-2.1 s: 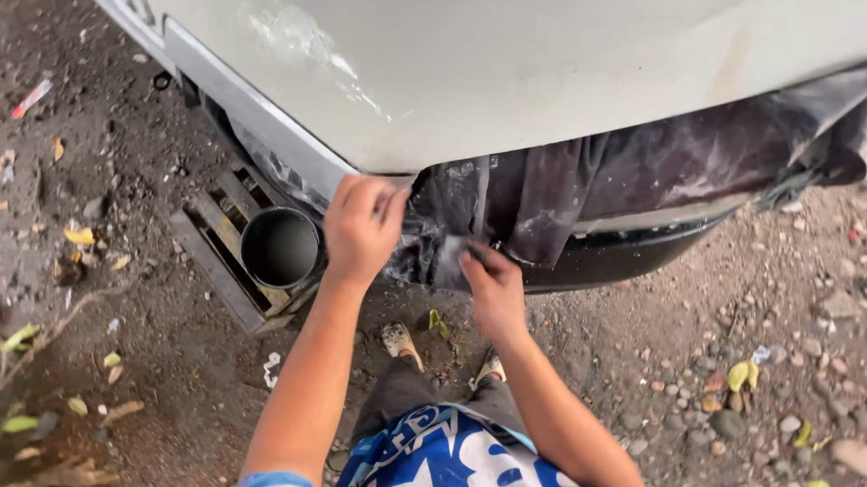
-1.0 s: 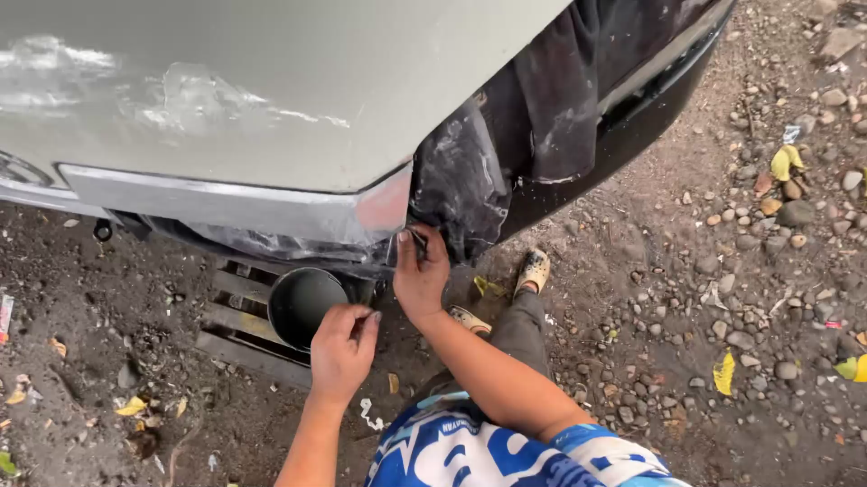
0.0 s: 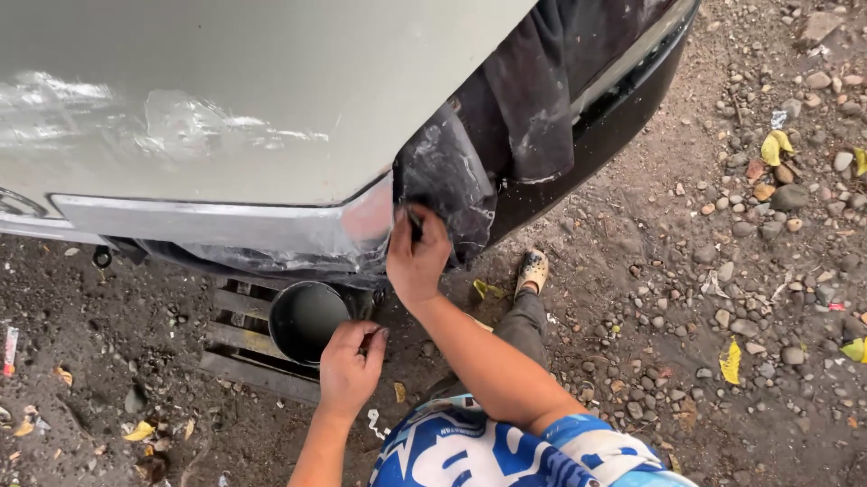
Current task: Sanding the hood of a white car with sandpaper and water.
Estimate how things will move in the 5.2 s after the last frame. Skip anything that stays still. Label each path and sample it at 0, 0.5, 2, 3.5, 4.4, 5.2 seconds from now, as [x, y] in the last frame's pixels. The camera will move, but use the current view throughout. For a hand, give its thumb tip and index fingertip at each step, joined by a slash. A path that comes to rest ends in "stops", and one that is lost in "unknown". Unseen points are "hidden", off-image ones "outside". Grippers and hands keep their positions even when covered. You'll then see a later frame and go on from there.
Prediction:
small piece of dark sandpaper: [412, 223] [415, 222] [595, 235] hidden hidden hidden
left hand: [382, 330]/[376, 328] [389, 335]/[382, 334] [418, 242]/[335, 263] [514, 234]/[490, 261] [517, 225]/[498, 248] [527, 222]/[509, 238]
right hand: [403, 207]/[406, 202] [407, 208]/[412, 205] [590, 236]/[583, 236] [406, 147]/[396, 150] [399, 143]/[391, 143] [384, 156]/[378, 151]

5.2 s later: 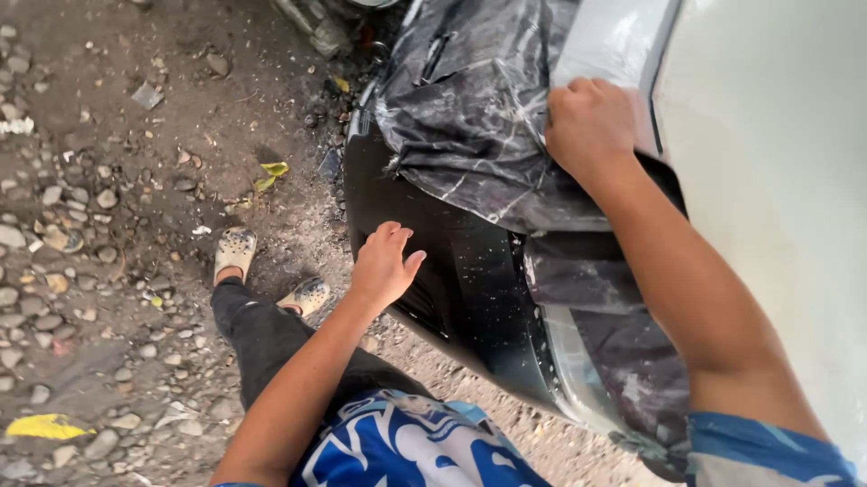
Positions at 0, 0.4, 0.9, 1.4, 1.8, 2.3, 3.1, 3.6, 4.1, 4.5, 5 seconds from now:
small piece of dark sandpaper: hidden hidden hidden [425, 148] [472, 149] [531, 111] [530, 109] [530, 105] [537, 122] [551, 121] [550, 118]
left hand: [419, 255]/[406, 233] [420, 251]/[408, 231] [424, 240]/[414, 219] [416, 142]/[422, 124] [485, 155]/[486, 150] [538, 113]/[543, 95] [538, 112]/[544, 99] [541, 111]/[546, 97] [545, 119]/[551, 105] [548, 121]/[557, 108] [554, 120]/[562, 109]
right hand: [566, 128]/[573, 124] [543, 106]/[543, 106] [564, 113]/[564, 110] [442, 152]/[447, 130] [506, 209]/[514, 190] [795, 297]/[791, 294] [663, 123]/[674, 61] [639, 120]/[672, 40] [640, 125]/[676, 44] stops

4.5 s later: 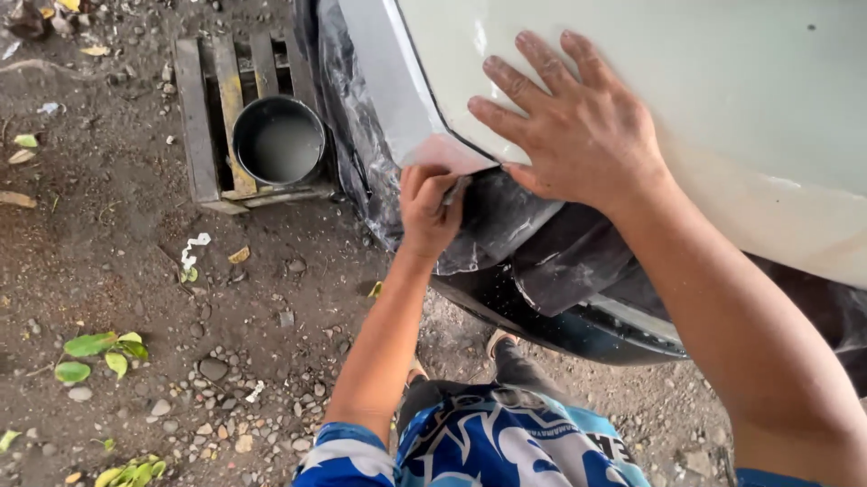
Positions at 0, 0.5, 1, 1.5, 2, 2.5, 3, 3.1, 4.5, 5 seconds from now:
small piece of dark sandpaper: [454, 191] [450, 190] [448, 191] [462, 187] [431, 191] [460, 187] [415, 202] [454, 183] [444, 183] [463, 221]
left hand: [453, 188]/[448, 182] [456, 185]/[452, 180] [460, 181]/[450, 179] [466, 183]/[456, 179] [454, 182]/[443, 182] [468, 180]/[456, 178] [427, 199]/[414, 198] [466, 186]/[454, 176] [463, 180]/[443, 174] [483, 213]/[463, 212]

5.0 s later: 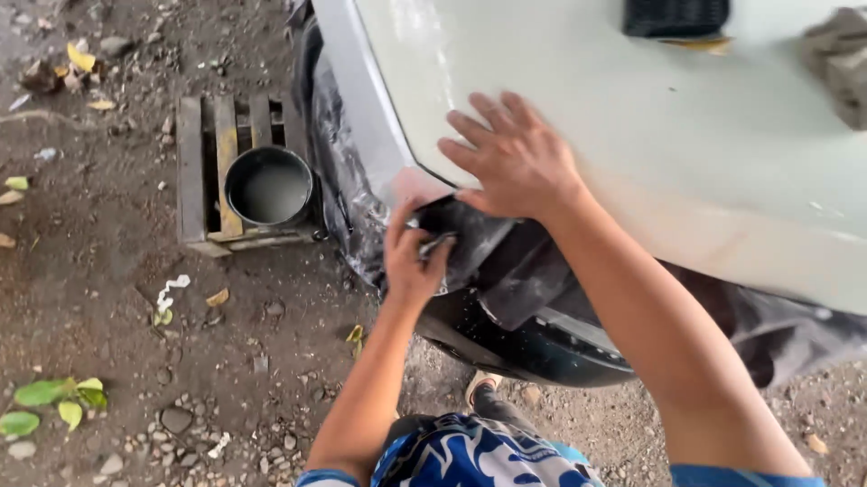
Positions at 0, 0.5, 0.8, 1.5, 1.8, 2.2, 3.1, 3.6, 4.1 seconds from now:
small piece of dark sandpaper: [433, 243] [477, 246] [544, 197] [616, 124] [645, 95] [690, 48] stops
black sanding block with sandpaper: [675, 18] [675, 18] outside [729, 71] [675, 105] [617, 138] [530, 141] [459, 160] [364, 191]
crumpled beige rag: [839, 65] [839, 65] [839, 65] [839, 65] [839, 65] [839, 65] [839, 65] [839, 65] [855, 3]
left hand: [450, 235]/[432, 233] [490, 250]/[479, 239] [542, 201]/[527, 171] [698, 78]/[694, 17] [645, 113]/[628, 56] [586, 145]/[578, 109] [495, 143]/[500, 110] [439, 167]/[462, 159] [382, 188]/[349, 174]
right hand: [466, 195]/[448, 136] [659, 52]/outside [704, 6]/[712, 0] [804, 43]/[780, 80] [733, 64]/[724, 67] [686, 88]/[679, 86] [556, 171]/[647, 57] [491, 211]/[486, 171] [698, 22]/outside

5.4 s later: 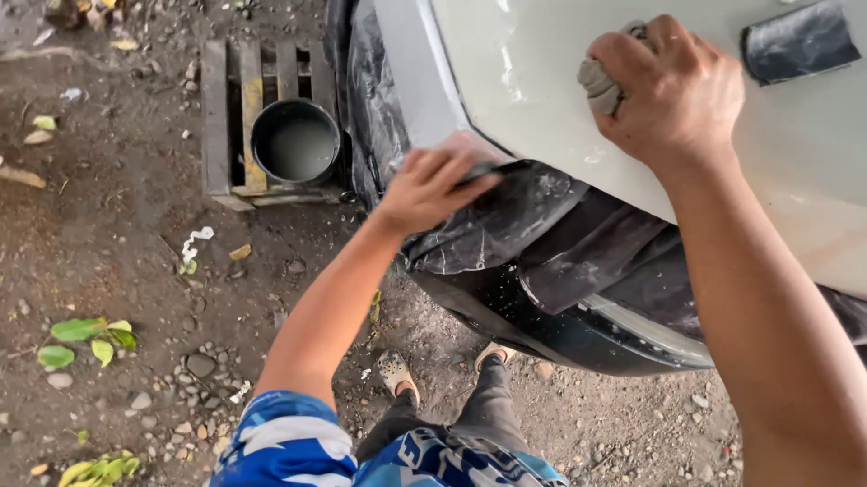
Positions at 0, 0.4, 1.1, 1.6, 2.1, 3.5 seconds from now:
black sanding block with sandpaper: [471, 168] [427, 159] [426, 168] [459, 161] [490, 160] [350, 316]
crumpled beige rag: [608, 77] [609, 71] [602, 76] [601, 69] [610, 68] [429, 99]
left hand: [461, 177]/[491, 173] [456, 186]/[452, 156] [452, 176]/[427, 148] [482, 176]/[470, 158] [492, 176]/[510, 170] [357, 315]/[339, 297]
right hand: [608, 79]/[607, 58] [612, 81]/[609, 56] [606, 78]/[605, 54] [605, 74]/[608, 53] [609, 75]/[611, 46] [401, 148]/[404, 139]

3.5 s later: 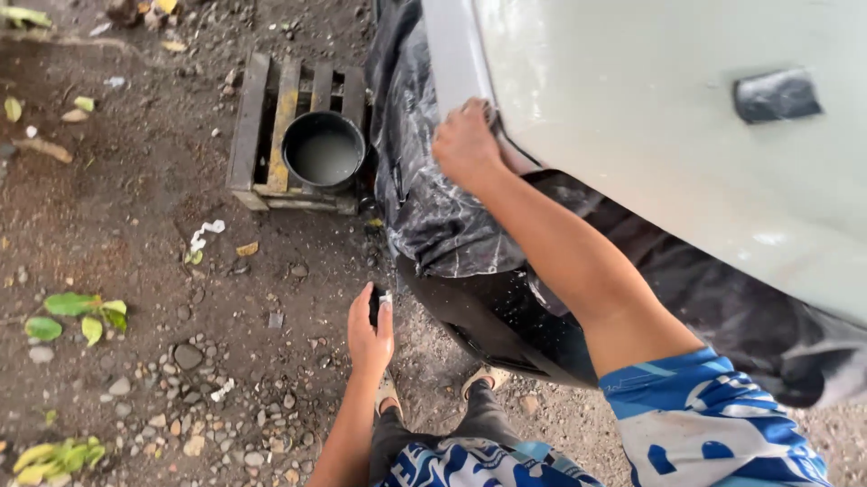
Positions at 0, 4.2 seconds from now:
black sanding block with sandpaper: [378, 306] [657, 189]
crumpled beige rag: [485, 116] outside
left hand: [386, 306]/[370, 287] [663, 204]/[638, 179]

